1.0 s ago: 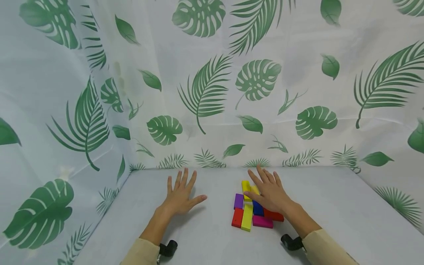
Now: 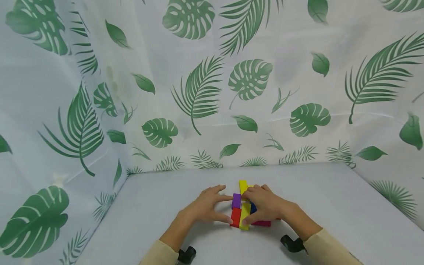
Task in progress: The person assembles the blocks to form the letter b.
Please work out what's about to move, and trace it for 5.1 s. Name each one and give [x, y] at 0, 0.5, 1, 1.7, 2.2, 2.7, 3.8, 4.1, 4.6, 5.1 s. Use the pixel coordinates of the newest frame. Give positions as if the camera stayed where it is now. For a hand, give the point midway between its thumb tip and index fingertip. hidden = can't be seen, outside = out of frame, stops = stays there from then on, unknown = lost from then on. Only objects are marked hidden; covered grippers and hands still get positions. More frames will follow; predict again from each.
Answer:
red block: [236, 218] [236, 218] [235, 219] [232, 221] [215, 225] [207, 230] [208, 241] [208, 241] [208, 241] [209, 245]
lemon-yellow block: [245, 216] [245, 215] [244, 215] [244, 215] [239, 201] [218, 191] [212, 207] [211, 212] [211, 217] [211, 220]
left hand: [241, 208] [243, 218] [243, 221] [240, 223] [222, 228] [214, 233] [216, 243] [217, 242] [217, 242] [218, 245]
right hand: [248, 210] [248, 215] [248, 215] [247, 216] [243, 202] [222, 191] [218, 208] [216, 214] [216, 215] [217, 218]

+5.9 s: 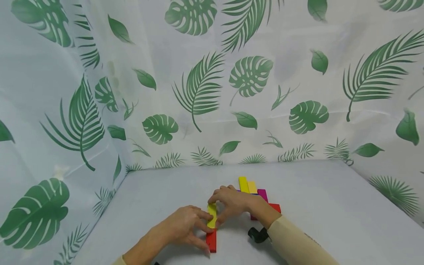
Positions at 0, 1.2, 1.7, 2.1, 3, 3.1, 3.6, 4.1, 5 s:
purple block: [237, 197] [237, 197] [237, 197] [238, 198] [233, 197] [232, 197] [225, 194] [223, 195] [215, 200]
right hand: [219, 212] [232, 182] [239, 190] [241, 197] [236, 198] [235, 197] [230, 194] [227, 194] [220, 199]

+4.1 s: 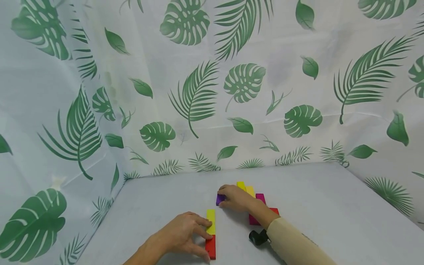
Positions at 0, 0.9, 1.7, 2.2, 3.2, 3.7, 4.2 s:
purple block: [221, 199] [212, 205] stops
right hand: [225, 199] [218, 204] [217, 207] [217, 208] [216, 208] [217, 208] [222, 193]

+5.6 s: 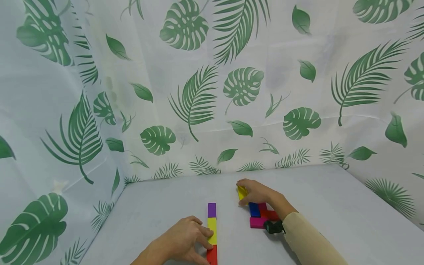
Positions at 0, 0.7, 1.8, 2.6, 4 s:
yellow block: [242, 194] [242, 195] [227, 194] [211, 185] [212, 194]
right hand: [244, 194] [246, 195] [230, 194] [214, 185] [216, 193]

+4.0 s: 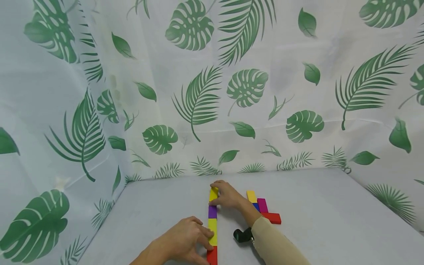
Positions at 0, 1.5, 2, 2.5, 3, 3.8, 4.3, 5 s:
right hand: [217, 193] [217, 195] [217, 195] [217, 193] [227, 183] [247, 188] [248, 188] [256, 202]

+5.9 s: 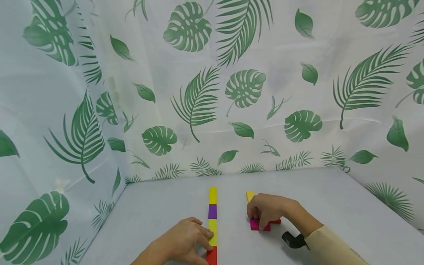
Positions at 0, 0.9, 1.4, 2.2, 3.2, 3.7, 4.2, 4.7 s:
magenta block: [260, 225] [254, 227] [239, 221] [233, 216] [228, 216] stops
right hand: [262, 224] [255, 227] [240, 221] [236, 216] [235, 217] stops

